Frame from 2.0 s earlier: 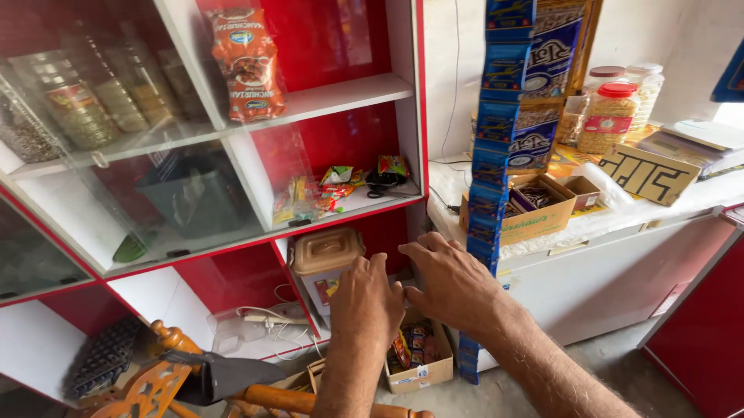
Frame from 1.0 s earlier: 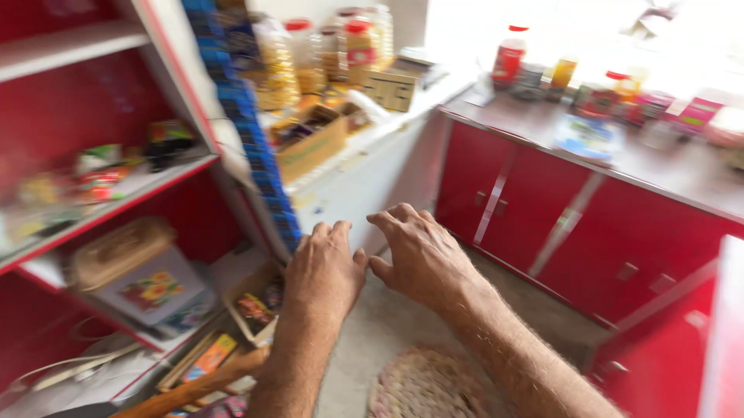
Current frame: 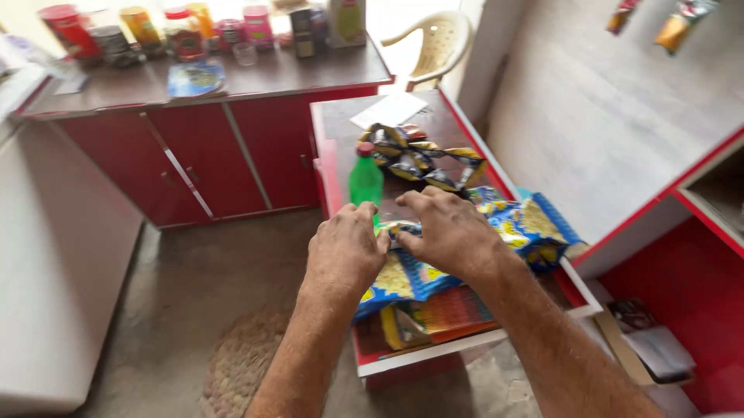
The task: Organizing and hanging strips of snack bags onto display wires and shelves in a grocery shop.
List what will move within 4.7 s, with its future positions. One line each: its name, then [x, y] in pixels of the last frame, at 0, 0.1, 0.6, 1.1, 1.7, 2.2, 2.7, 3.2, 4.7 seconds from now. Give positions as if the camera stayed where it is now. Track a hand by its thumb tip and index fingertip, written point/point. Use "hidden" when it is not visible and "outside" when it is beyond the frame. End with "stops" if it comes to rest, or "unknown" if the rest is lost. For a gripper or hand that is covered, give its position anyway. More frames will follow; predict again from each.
left hand: [387, 236]/[368, 215] [430, 237]/[412, 218] [532, 210]/[513, 198] [593, 181]/[574, 164] [572, 123]/[554, 114] [504, 127]/[485, 128] [480, 121]/[464, 125] [455, 105]/[430, 99] [429, 114]/[409, 115]
right hand: [396, 237]/[403, 202] [447, 242]/[454, 207] [560, 213]/[561, 184] [615, 191]/[607, 164] [580, 126]/[575, 102] [511, 128]/[494, 110] [486, 121]/[466, 109] [461, 110]/[435, 87] [440, 110]/[412, 97]

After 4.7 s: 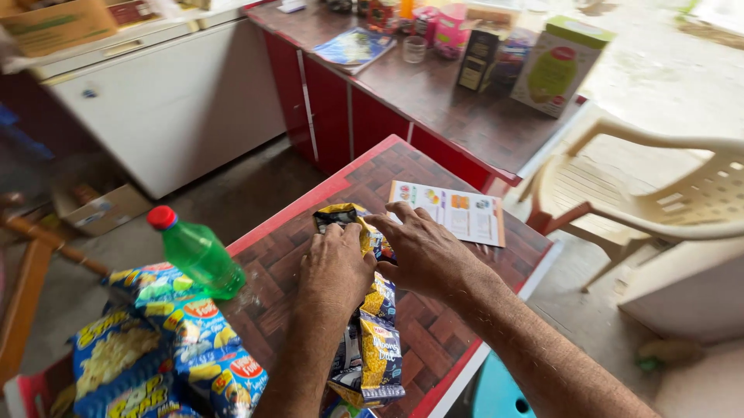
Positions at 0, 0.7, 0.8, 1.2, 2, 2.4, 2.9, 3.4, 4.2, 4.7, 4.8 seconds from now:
navy and yellow Moong Dal packet strip: [372, 304] [359, 284] [361, 290] [387, 291] [722, 381] outside outside hidden hidden hidden hidden
left hand: [372, 255]/[354, 231] [403, 309]/[371, 298] [408, 303]/[374, 298] [394, 308]/[372, 286] outside unknown
right hand: [371, 265]/[363, 214] [419, 304]/[382, 261] [422, 309]/[380, 267] [425, 302]/[383, 276] outside unknown

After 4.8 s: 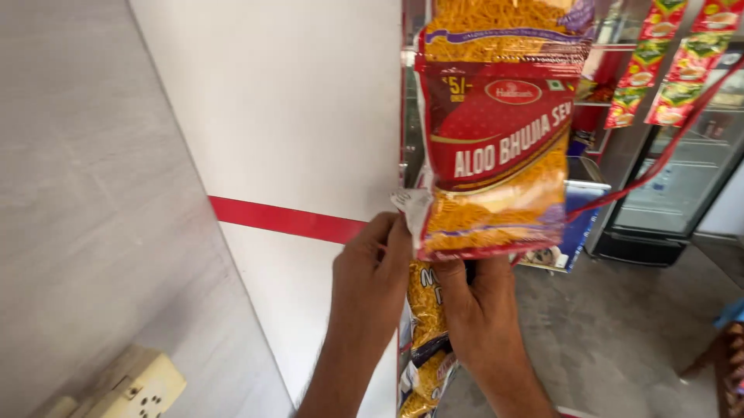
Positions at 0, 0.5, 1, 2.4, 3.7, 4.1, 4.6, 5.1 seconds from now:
navy and yellow Moong Dal packet strip: [428, 331] [322, 331] [259, 319] [36, 73] outside outside outside outside
left hand: [406, 218]/[417, 235] [284, 234]/[289, 232] [175, 209]/[176, 236] unknown
right hand: [445, 249]/[446, 225] [343, 249]/[331, 239] [257, 316]/[295, 296] unknown

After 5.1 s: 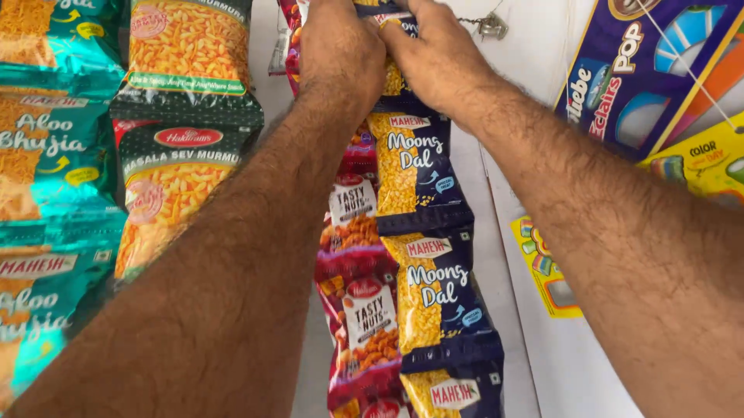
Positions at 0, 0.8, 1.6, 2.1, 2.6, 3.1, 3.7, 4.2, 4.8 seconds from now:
navy and yellow Moong Dal packet strip: [424, 221] [400, 194] [417, 175] [423, 182] [401, 183] [402, 180] [401, 181] [403, 182] hidden
left hand: [369, 23]/[351, 5] [351, 59]/[330, 13] [361, 71]/[347, 12] [368, 58]/[347, 30] [361, 64]/[345, 53] [365, 37]/[339, 38] [357, 59]/[335, 26] [352, 81]/[344, 10] [388, 114]/[365, 68]
right hand: [384, 25]/[387, 6] outside [382, 7]/[387, 8] [380, 42]/[372, 12] [379, 42]/[376, 34] [374, 36]/[371, 23] [382, 43]/[389, 22] [380, 53]/[396, 24] [395, 117]/[414, 57]

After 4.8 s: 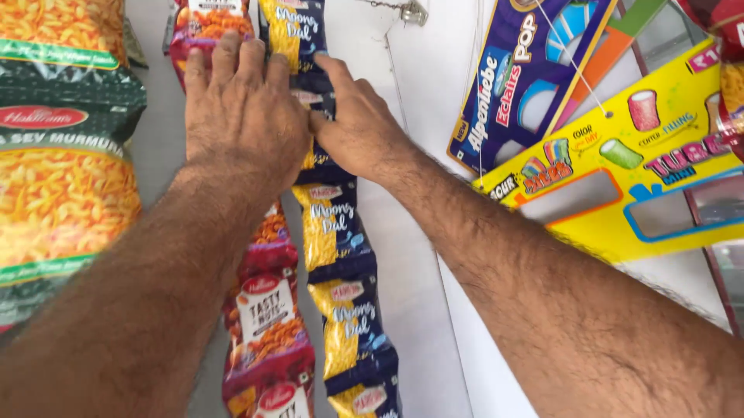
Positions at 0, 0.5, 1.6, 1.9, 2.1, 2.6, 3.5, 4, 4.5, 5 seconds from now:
left hand: [298, 112]/[270, 63] [362, 237]/[347, 180] unknown
right hand: [306, 115]/[323, 53] [374, 205]/[375, 147] unknown

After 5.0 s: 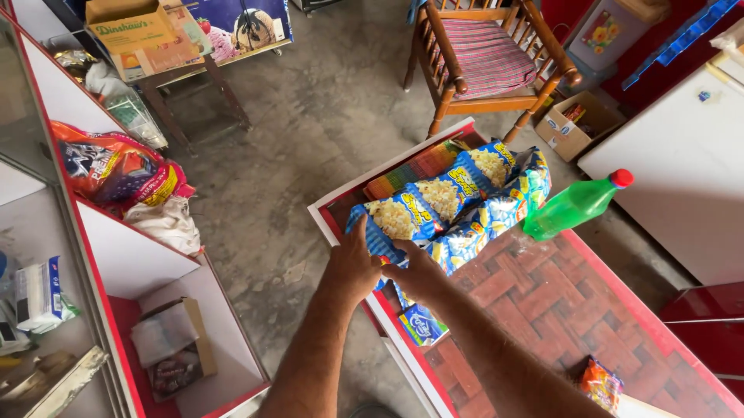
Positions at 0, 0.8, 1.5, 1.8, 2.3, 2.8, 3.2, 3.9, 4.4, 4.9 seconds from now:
blue Pop Star popcorn packet strip: [430, 200] [382, 213] [345, 262] [277, 354] hidden hidden hidden hidden hidden hidden
left hand: [376, 258]/[359, 214] [320, 101]/[300, 148] outside/[204, 177] unknown
right hand: [382, 271]/[394, 247] [410, 182]/[424, 181] outside/[327, 9] unknown

